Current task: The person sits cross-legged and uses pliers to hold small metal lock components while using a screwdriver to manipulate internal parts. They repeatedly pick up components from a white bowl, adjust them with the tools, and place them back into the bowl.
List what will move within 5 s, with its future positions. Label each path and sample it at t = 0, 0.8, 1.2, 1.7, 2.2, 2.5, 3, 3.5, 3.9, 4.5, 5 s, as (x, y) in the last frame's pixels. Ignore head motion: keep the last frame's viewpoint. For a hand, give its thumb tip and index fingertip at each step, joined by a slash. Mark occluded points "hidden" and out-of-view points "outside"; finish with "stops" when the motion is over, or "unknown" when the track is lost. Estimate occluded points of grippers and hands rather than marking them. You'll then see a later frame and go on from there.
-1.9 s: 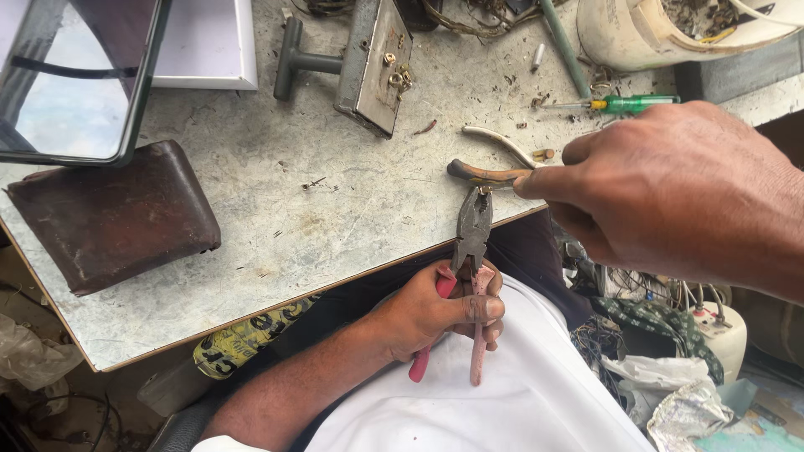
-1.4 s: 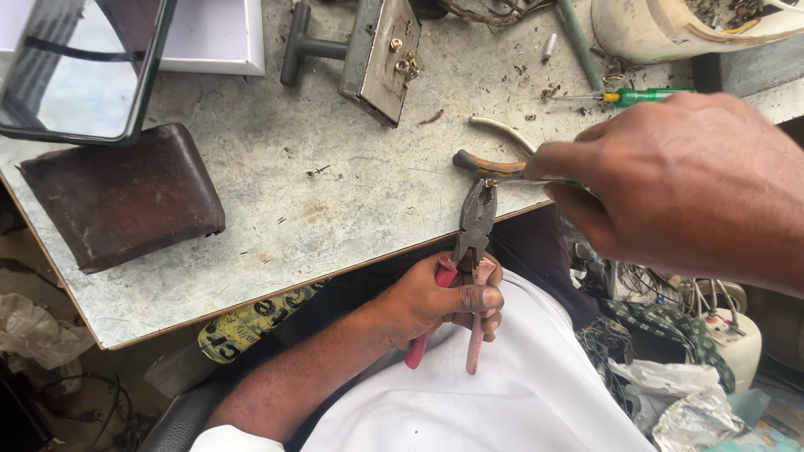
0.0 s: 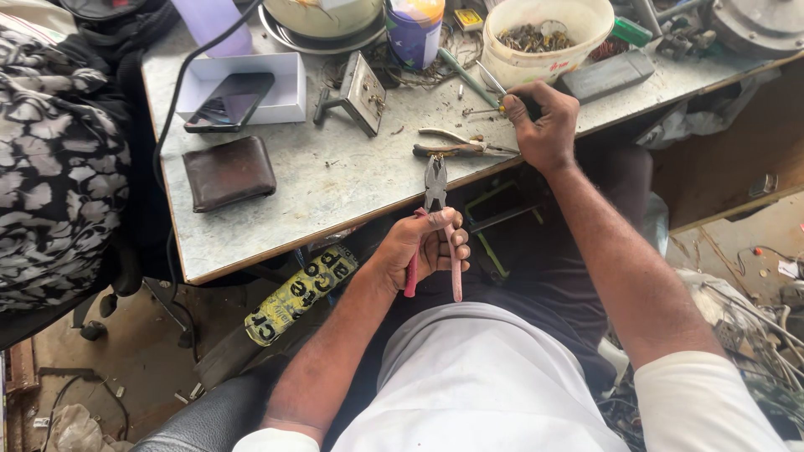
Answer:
red-handled combination pliers: (435, 216) (441, 215) (450, 212) (469, 201) (478, 209) (472, 197) (471, 206) (473, 212) (477, 208) (470, 214) (462, 213)
green-handled screwdriver: (509, 94) (526, 83) (544, 86) (531, 139) (540, 150) (534, 134) (534, 134) (541, 133) (542, 134) (546, 132) (550, 107)
small brass lock part: (437, 157) (444, 151) (452, 147) (477, 146) (492, 151) (483, 142) (481, 150) (489, 155) (491, 153) (495, 156) (476, 163)
left hand: (450, 209)/(456, 223) (456, 210)/(461, 221) (464, 212)/(466, 223) (491, 220)/(479, 223) (498, 223)/(494, 233) (485, 216)/(488, 220) (479, 224)/(498, 225) (486, 228)/(507, 227) (488, 219)/(510, 221) (491, 225)/(487, 227) (482, 221)/(481, 226)
right hand: (503, 97)/(510, 96) (520, 86)/(528, 83) (553, 79)/(545, 74) (504, 149)/(512, 125) (505, 157)/(502, 135) (500, 157)/(491, 139) (498, 158)/(498, 147) (501, 158)/(502, 149) (501, 160)/(503, 146) (505, 152)/(501, 138) (547, 122)/(535, 106)

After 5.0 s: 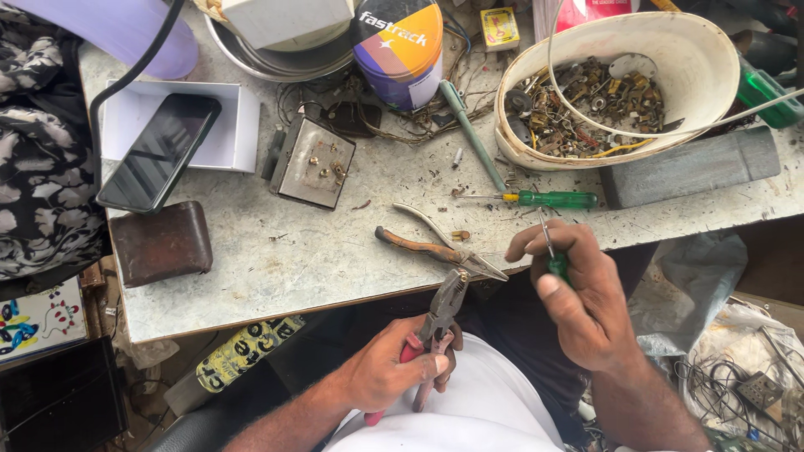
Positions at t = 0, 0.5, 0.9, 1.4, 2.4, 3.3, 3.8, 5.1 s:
red-handled combination pliers: (428, 338) (427, 342) (427, 341) (427, 339) (426, 338) (422, 325) (425, 326) (413, 324)
green-handled screwdriver: (554, 257) (539, 242) (538, 246) (555, 256) (543, 251) (519, 226) (518, 226) (530, 231)
small brass lock part: (462, 274) (459, 279) (459, 280) (460, 276) (458, 276) (448, 261) (452, 265) (445, 263)
left hand: (442, 363)/(450, 354) (443, 366)/(452, 356) (443, 364)/(451, 355) (441, 363)/(451, 354) (439, 361)/(446, 352) (434, 354)/(448, 346) (440, 369)/(452, 351) (442, 360)/(440, 335)
right hand: (545, 276)/(534, 249) (528, 247)/(531, 226) (524, 251)/(528, 228) (532, 258)/(530, 228) (532, 258)/(519, 231) (506, 240)/(512, 218) (507, 237)/(511, 214) (518, 237)/(527, 223)

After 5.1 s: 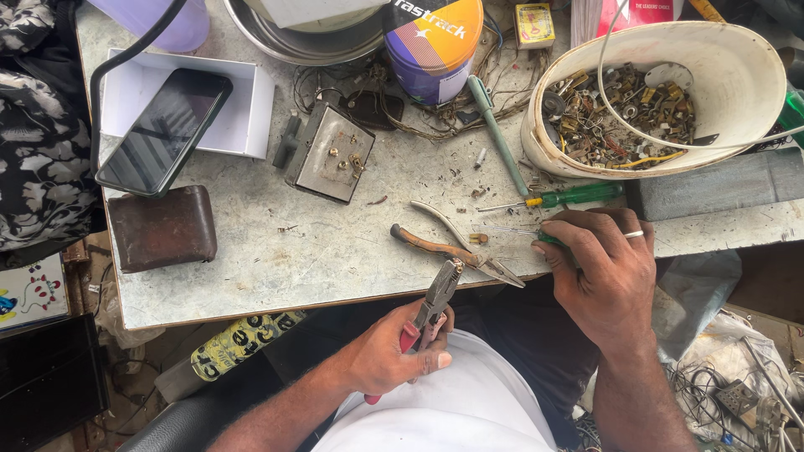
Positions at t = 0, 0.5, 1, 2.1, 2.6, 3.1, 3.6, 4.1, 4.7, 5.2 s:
red-handled combination pliers: (422, 324) (417, 310) (402, 328) (445, 338) (436, 329) (431, 335) (432, 344) (434, 340) (417, 334) (412, 337)
green-handled screwdriver: (550, 236) (583, 243) hidden (519, 320) (499, 317) (496, 319) (495, 324) (490, 336) (509, 332) (501, 338)
small brass lock part: (457, 264) (440, 261) (423, 285) (474, 297) (460, 270) (453, 276) (457, 290) (454, 281) (440, 284) (437, 285)
left hand: (451, 363)/(448, 336) (432, 358)/(435, 329) (417, 329)/(424, 339) (473, 382)/(470, 343) (460, 369)/(473, 337) (448, 384)/(461, 354) (453, 396)/(476, 348) (454, 392)/(472, 361) (449, 381)/(439, 350) (449, 378)/(433, 346)
right hand: (536, 241)/(548, 228) (563, 245)/(581, 226) (622, 319)/(577, 299) (558, 312)/(531, 305) (561, 290)/(516, 280) (531, 295)/(519, 278) (523, 297)/(515, 282) (485, 354)/(481, 324) (502, 346)/(511, 324) (496, 350)/(501, 331)

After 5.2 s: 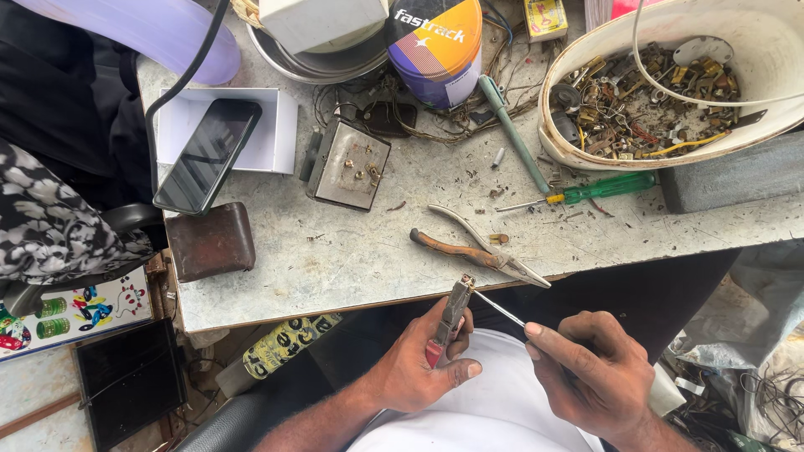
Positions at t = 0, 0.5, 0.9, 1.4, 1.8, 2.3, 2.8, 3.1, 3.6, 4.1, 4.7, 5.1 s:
red-handled combination pliers: (445, 331) (430, 343) (420, 346) (414, 348) (423, 347) (423, 343) (425, 331) (436, 305) (435, 301) (433, 303) (439, 309) (439, 309)
green-handled screwdriver: (534, 331) (521, 372) (506, 401) (487, 412) (506, 383) (501, 375) (484, 351) (488, 317) (466, 295) stops
small brass lock part: (467, 280) (454, 327) (439, 350) (424, 364) (438, 350) (435, 346) (431, 340) (440, 303) (439, 297) (435, 302) (441, 307) (440, 307)
left hand: (482, 371)/(466, 340) (459, 352)/(439, 322) (448, 337)/(424, 320) (445, 330)/(419, 320) (445, 329)/(429, 312) (442, 329)/(427, 325) (454, 309)/(435, 307) (464, 300)/(448, 293) (460, 291)/(449, 280) (460, 291)/(453, 276) (461, 293)/(459, 286) (461, 294)/(459, 283)
right hand: (530, 344)/(532, 324) (527, 387)/(524, 363) (514, 412)/(508, 390) (502, 420)/(494, 389) (524, 394)/(497, 373) (523, 401)/(493, 362) (508, 379)/(481, 357) (510, 339)/(484, 320) (495, 330)/(473, 304) (491, 329)/(466, 303) (490, 330)/(466, 306) (489, 337)/(466, 306)

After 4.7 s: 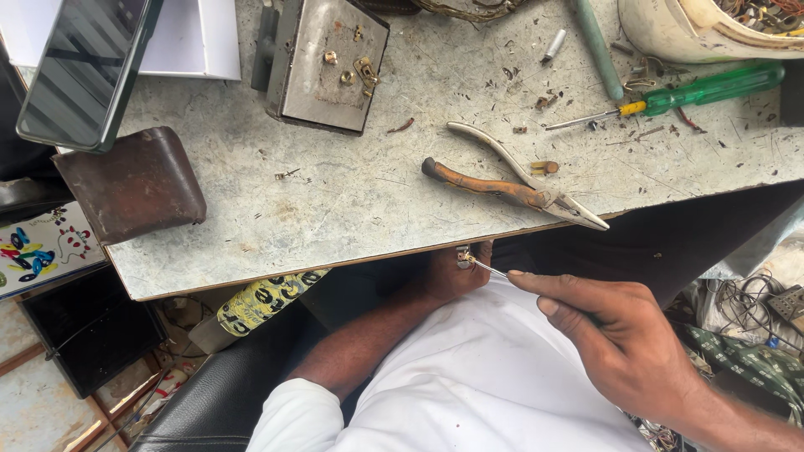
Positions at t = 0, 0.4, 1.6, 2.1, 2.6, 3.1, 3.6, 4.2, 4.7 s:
red-handled combination pliers: (464, 257) (464, 258) (465, 251) (475, 281) (502, 319) (524, 334) (504, 319) (495, 312) (484, 314)
green-handled screwdriver: (533, 286) (529, 291) (546, 305) (742, 181) outside stops
small brass lock part: (466, 256) (466, 257) (471, 249) (500, 260) (553, 261) (642, 269) (656, 226) (679, 156) (679, 156)
small brass lock cylinder: (544, 167) (544, 167) (544, 167) (544, 167) (544, 167) (544, 167) (544, 167) (544, 167) (626, 230)
left hand: (490, 240)/(488, 231) (491, 241)/(490, 229) (489, 245)/(482, 234) (488, 308)/(483, 287) (524, 385)/(530, 342) (515, 396)/(578, 312) (493, 376)/(545, 318) (510, 348)/(536, 313) (545, 327)/(543, 301)
right hand: (547, 311)/(518, 279) (544, 318)/(518, 281) (570, 321)/(517, 281) (692, 178)/(687, 153) (605, 280)/(631, 260) (619, 253)/(633, 240) (673, 188)/(688, 174) (633, 206)/(612, 168) (659, 260)/(691, 229)

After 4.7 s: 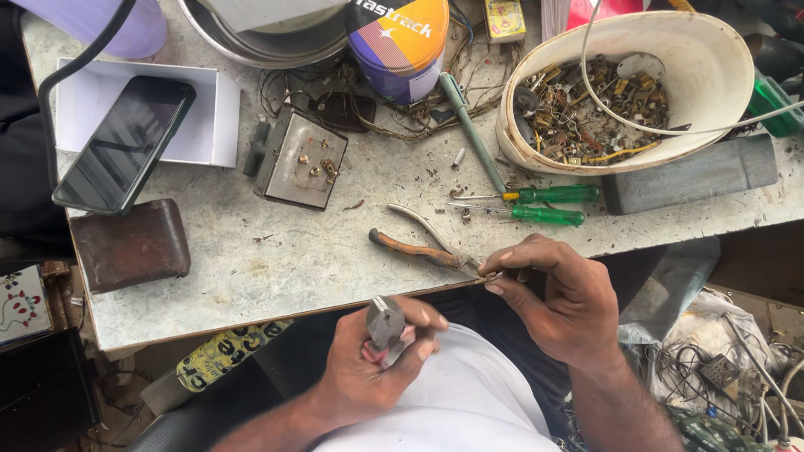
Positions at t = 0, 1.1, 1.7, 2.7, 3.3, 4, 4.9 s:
red-handled combination pliers: (382, 334) (405, 310) (411, 295) (404, 303) (449, 303) (464, 297) (458, 298)
small brass lock cylinder: (491, 276) (475, 298) (481, 297) (482, 299) (513, 275) (504, 271) (502, 268)
left hand: (428, 344)/(424, 321) (472, 316)/(462, 302) (475, 322)/(466, 294) (471, 321)/(463, 297) (473, 330)/(485, 272) (453, 325)/(474, 250) (464, 312)/(465, 284)
right hand: (492, 285)/(503, 262) (483, 310)/(486, 286) (486, 315)/(487, 293) (494, 310)/(496, 300) (530, 285)/(534, 277) (524, 288)/(532, 277) (521, 291)/(523, 277)

